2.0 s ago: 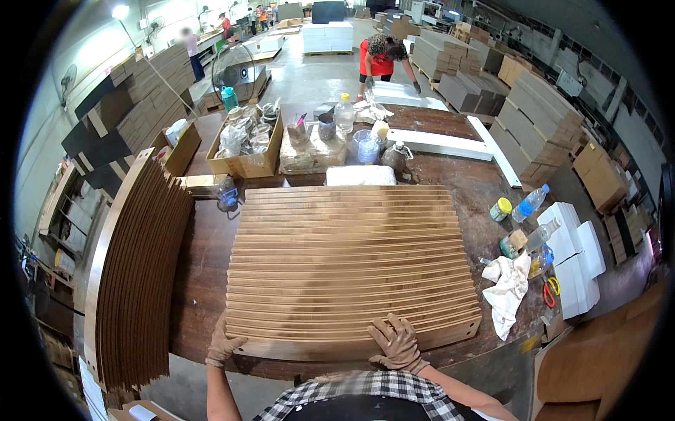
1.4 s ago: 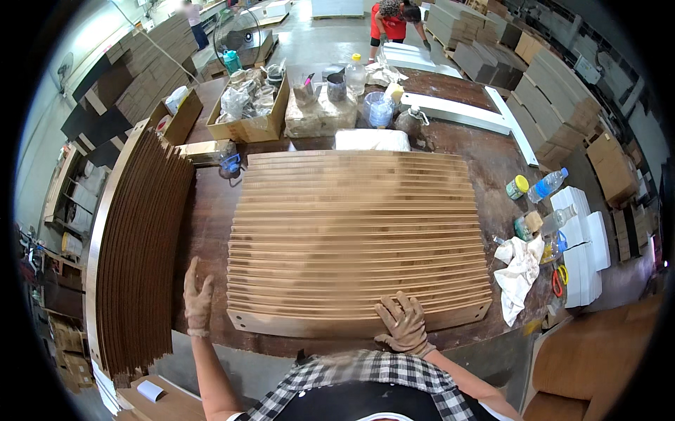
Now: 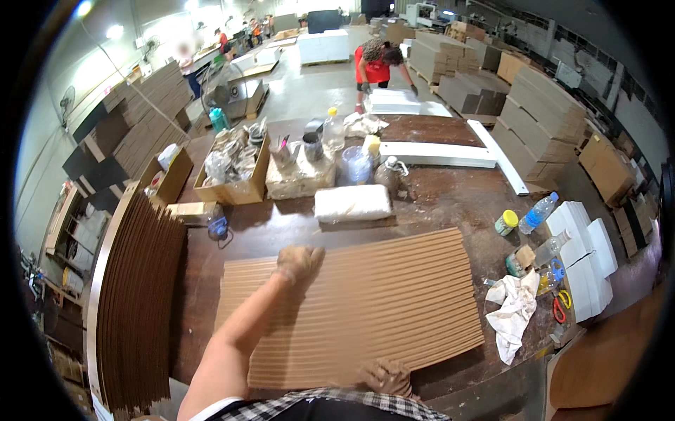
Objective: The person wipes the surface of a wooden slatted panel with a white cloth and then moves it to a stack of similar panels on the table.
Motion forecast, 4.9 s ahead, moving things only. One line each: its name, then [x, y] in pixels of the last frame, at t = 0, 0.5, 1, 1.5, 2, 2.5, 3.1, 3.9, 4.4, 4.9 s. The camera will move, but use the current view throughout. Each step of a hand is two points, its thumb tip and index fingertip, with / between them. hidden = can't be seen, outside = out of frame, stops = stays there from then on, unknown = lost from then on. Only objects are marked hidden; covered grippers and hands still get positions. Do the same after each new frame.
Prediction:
bundle of wooden slats: [353, 314] [351, 319] [353, 321] [354, 325] stops
left hand: [325, 250]/[316, 258] [326, 254]/[317, 266] [337, 261]/[322, 265] [333, 271]/[318, 274] stops
right hand: [363, 376]/[360, 366] [401, 392]/[402, 383] [376, 370]/[377, 375] [382, 373]/[380, 381] [385, 382]/[382, 389] [386, 379]/[379, 380] [386, 372]/[381, 373] [387, 368]/[383, 371] [388, 372]/[385, 376] [389, 374]/[386, 378]

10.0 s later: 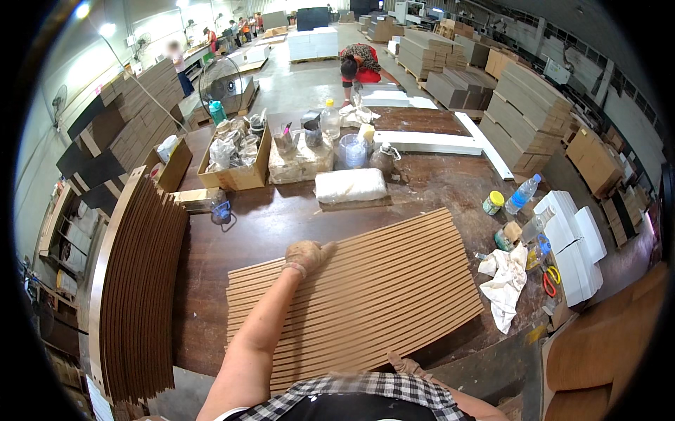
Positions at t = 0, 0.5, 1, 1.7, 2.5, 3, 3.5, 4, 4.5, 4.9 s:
bundle of wooden slats: [354, 302] [351, 305] [359, 307] [350, 329] [339, 329] [346, 325] [337, 305] [336, 296] [352, 297] [352, 297]
left hand: [335, 244]/[321, 255] [331, 246]/[314, 254] [338, 250]/[320, 261] [296, 315]/[282, 322] [290, 344]/[265, 352] [327, 372]/[331, 373] [371, 351]/[385, 351] [378, 351]/[392, 336] [231, 248]/[229, 241] [256, 266]/[249, 247]
right hand: [393, 353]/[392, 362] [394, 352]/[393, 361] [402, 353]/[402, 363] [410, 354]/[410, 359] [370, 275]/[371, 271] [316, 256]/[323, 253] [317, 244]/[327, 242] [322, 235]/[330, 237] [321, 247]/[331, 249] [322, 249]/[333, 249]

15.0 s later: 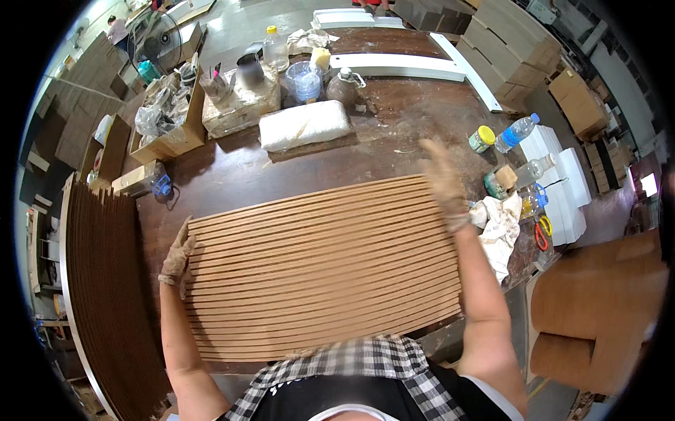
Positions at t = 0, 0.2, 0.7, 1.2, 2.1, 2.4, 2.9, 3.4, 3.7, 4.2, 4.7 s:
bundle of wooden slats: [325, 268] [332, 268] [318, 206] [315, 177] [309, 178] stops
smaller bundle of wooden slats: hidden hidden [328, 308] [328, 308] [328, 308] [328, 308] [311, 284] [309, 280] [317, 279] [321, 267] [317, 248]
left hand: [194, 238]/[191, 219] [201, 237]/[196, 216] [197, 222]/[189, 202] [194, 182]/[187, 175] [185, 229]/[180, 223] [178, 255]/[174, 243] [191, 276]/[188, 263] [191, 267]/[190, 255] [192, 280]/[188, 259] [184, 262]/[186, 251] [175, 247]/[168, 239]
right hand: [415, 165]/[420, 144] [466, 175]/[470, 157] [447, 160]/[444, 148] [437, 130]/[434, 122] [461, 167]/[458, 162] [470, 186]/[466, 178] [453, 212]/[452, 197] [456, 201]/[450, 194] [462, 219]/[458, 201] [460, 212]/[457, 198] [469, 184]/[468, 177]

